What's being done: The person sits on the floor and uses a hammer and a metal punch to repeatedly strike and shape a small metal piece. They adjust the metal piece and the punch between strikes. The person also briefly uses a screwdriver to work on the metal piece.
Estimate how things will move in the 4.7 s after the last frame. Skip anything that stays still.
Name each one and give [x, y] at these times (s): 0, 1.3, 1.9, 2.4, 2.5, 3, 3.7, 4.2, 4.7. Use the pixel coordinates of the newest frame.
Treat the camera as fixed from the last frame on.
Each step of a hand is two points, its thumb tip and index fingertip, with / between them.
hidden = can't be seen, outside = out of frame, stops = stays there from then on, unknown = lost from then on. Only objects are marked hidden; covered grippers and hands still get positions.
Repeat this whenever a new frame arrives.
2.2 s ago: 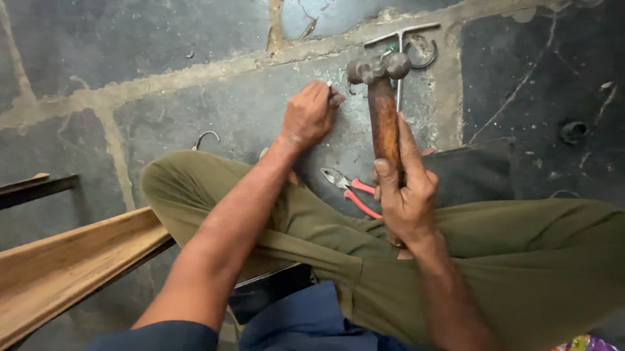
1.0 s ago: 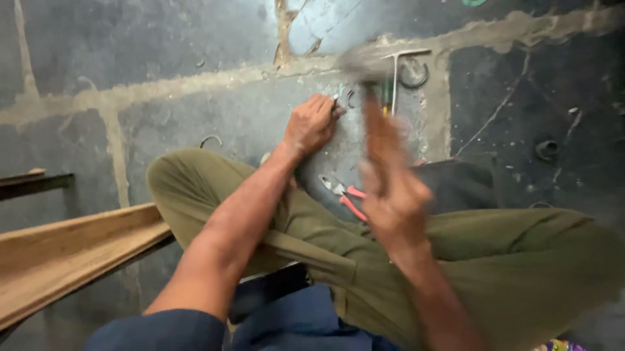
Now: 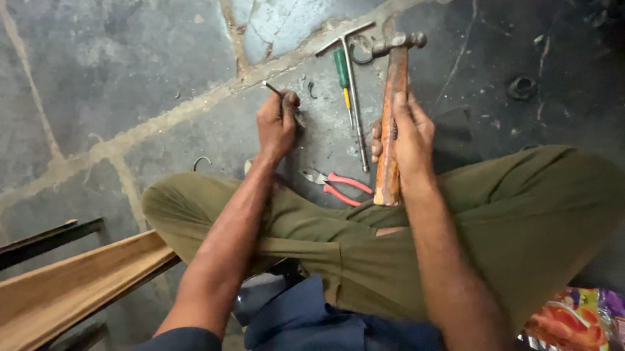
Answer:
ball-peen hammer with wooden handle: [394, 112] [338, 136] [346, 126] [349, 123] [372, 109] [362, 118] [362, 117] [394, 111] [367, 112]
thin metal punch rod: [277, 92] hidden [318, 100] [307, 100] [292, 92] [299, 101] [307, 101] [278, 91] [300, 104]
left hand: [290, 95]/[293, 96] [309, 117]/[306, 113] [321, 110]/[315, 106] [313, 104]/[307, 104] [304, 100]/[301, 102] [310, 107]/[302, 108] [314, 109]/[306, 107] [291, 93]/[294, 97] [307, 109]/[301, 108]
right hand: [398, 95]/[386, 87] [340, 162]/[353, 118] [349, 152]/[364, 108] [348, 149]/[367, 110] [364, 136]/[387, 99] [357, 143]/[379, 104] [341, 151]/[367, 100] [384, 117]/[392, 89] [360, 137]/[383, 98]

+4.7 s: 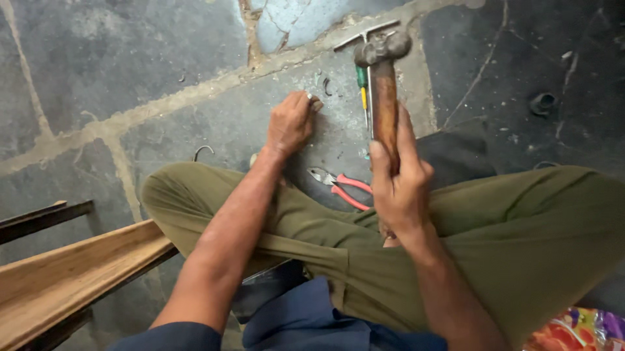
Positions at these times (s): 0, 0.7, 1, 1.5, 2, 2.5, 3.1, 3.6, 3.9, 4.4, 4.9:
ball-peen hammer with wooden handle: [386, 117] [409, 117] [390, 120] [384, 121] [358, 136] [346, 133] [408, 111] [388, 119] [341, 134] [359, 127] [424, 110]
thin metal punch rod: [311, 99] [278, 80] [286, 81] [319, 104] [327, 102] [316, 98] [301, 93] [316, 98] [318, 96] [321, 91] [268, 77]
dark metal cylinder with silver end: [304, 110] [299, 104] [300, 106] hidden hidden hidden [317, 116] hidden hidden hidden [314, 108]
left hand: [317, 105]/[311, 104] [291, 80]/[292, 84] [297, 86]/[295, 87] [329, 112]/[324, 110] [332, 112]/[326, 109] [333, 111]/[330, 107] [314, 97]/[316, 97] [328, 104]/[323, 102] [328, 107]/[325, 99] [328, 97]/[324, 94] [294, 75]/[284, 71]
right hand: [377, 142]/[404, 104] [397, 124]/[414, 92] [381, 134]/[396, 103] [373, 135]/[392, 102] [355, 165]/[377, 121] [348, 163]/[362, 118] [399, 124]/[414, 90] [381, 152]/[411, 109] [343, 162]/[357, 116] [354, 142]/[371, 105] [424, 99]/[423, 89]

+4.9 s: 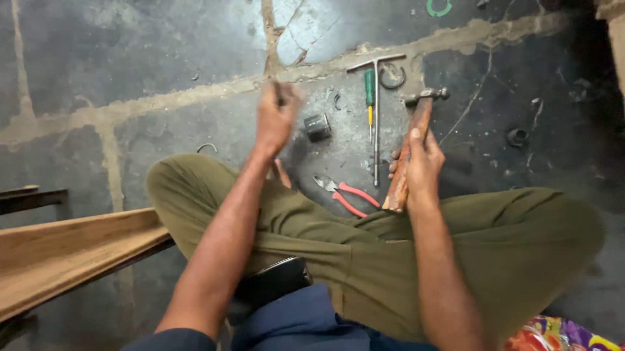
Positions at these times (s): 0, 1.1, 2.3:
ball-peen hammer with wooden handle: [413, 141] [439, 146] [420, 150]
thin metal punch rod: [278, 94] [290, 75] [350, 110]
dark metal cylinder with silver end: [316, 127] [328, 101] [339, 139]
steel T-handle wrench: [376, 109] [376, 109] [339, 133]
left hand: [304, 95]/[293, 90] [348, 128]/[316, 94] [343, 148]/[334, 121]
right hand: [414, 131]/[412, 123] [424, 149]/[430, 145] [356, 177]/[366, 155]

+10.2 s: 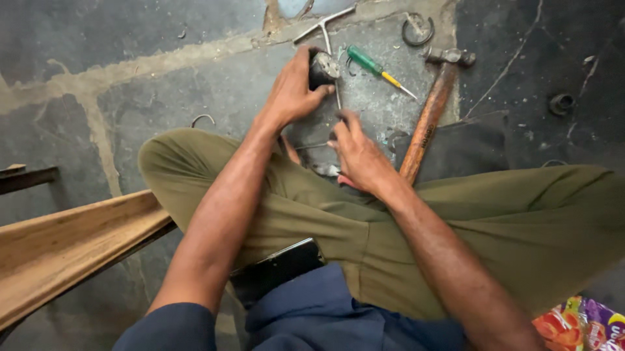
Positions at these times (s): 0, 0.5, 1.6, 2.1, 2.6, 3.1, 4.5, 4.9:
ball-peen hammer with wooden handle: [431, 110] [431, 110] [431, 110] [431, 110] [431, 110] [431, 110] [415, 88] [411, 73]
thin metal punch rod: [312, 146] [341, 125] [366, 119] [363, 98] [349, 58] [352, 58] [361, 67] [365, 64]
dark metal cylinder with silver end: [323, 70] [318, 70] [321, 66] [336, 74] [340, 82] hidden hidden hidden
left hand: [328, 90]/[318, 52] [325, 89]/[311, 51] [337, 77]/[320, 36] [349, 92]/[340, 54] [361, 95]/[346, 56] [363, 75]/[360, 65] [365, 82]/[362, 72] [367, 80]/[362, 74]
right hand: [332, 145]/[337, 132] [368, 121]/[369, 112] [361, 120]/[359, 112] [388, 99]/[388, 91] [371, 53]/[371, 44] [360, 53]/[359, 39] [397, 97]/[419, 68] [405, 112]/[422, 63]

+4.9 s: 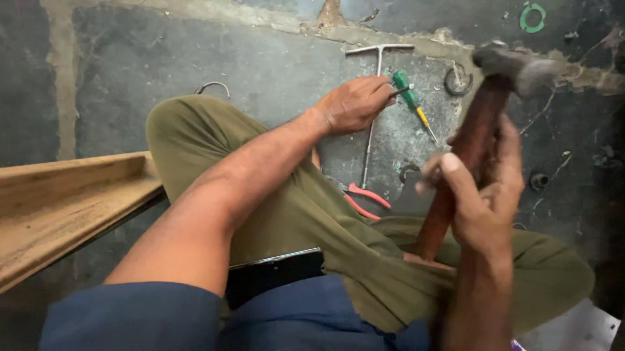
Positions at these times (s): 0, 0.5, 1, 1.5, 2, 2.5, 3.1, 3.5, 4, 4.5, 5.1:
ball-peen hammer with wooden handle: [477, 132] [496, 119] [558, 141] [457, 124] [448, 125] [442, 140] stops
thin metal punch rod: [398, 92] [398, 92] [397, 92] [395, 72] [382, 59] [391, 59] [393, 50] [384, 72] [363, 50] [382, 76] [377, 78]
steel T-handle wrench: [371, 132] [371, 132] [371, 132] [371, 132] [371, 132] [406, 98] [374, 128] [405, 128] stops
small black ring: [409, 174] [409, 174] [409, 174] [409, 174] hidden hidden hidden [375, 142] hidden hidden [395, 171]
left hand: [388, 105]/[386, 97] [389, 105]/[389, 95] [386, 105]/[390, 95] [387, 90]/[382, 84] [381, 80]/[375, 75] [388, 82]/[381, 75] [389, 76]/[381, 69] [379, 93]/[373, 85] [365, 70]/[358, 64] [377, 93]/[371, 85] [377, 95]/[372, 90]
right hand: [443, 157]/[470, 120] [443, 156]/[507, 111] [470, 160]/[553, 127] [434, 137]/[470, 114] [389, 141]/[422, 122] [400, 133]/[409, 122] [367, 144]/[373, 134] [363, 142]/[371, 132] [361, 140]/[375, 132] [350, 152]/[368, 144] [407, 135]/[441, 119]

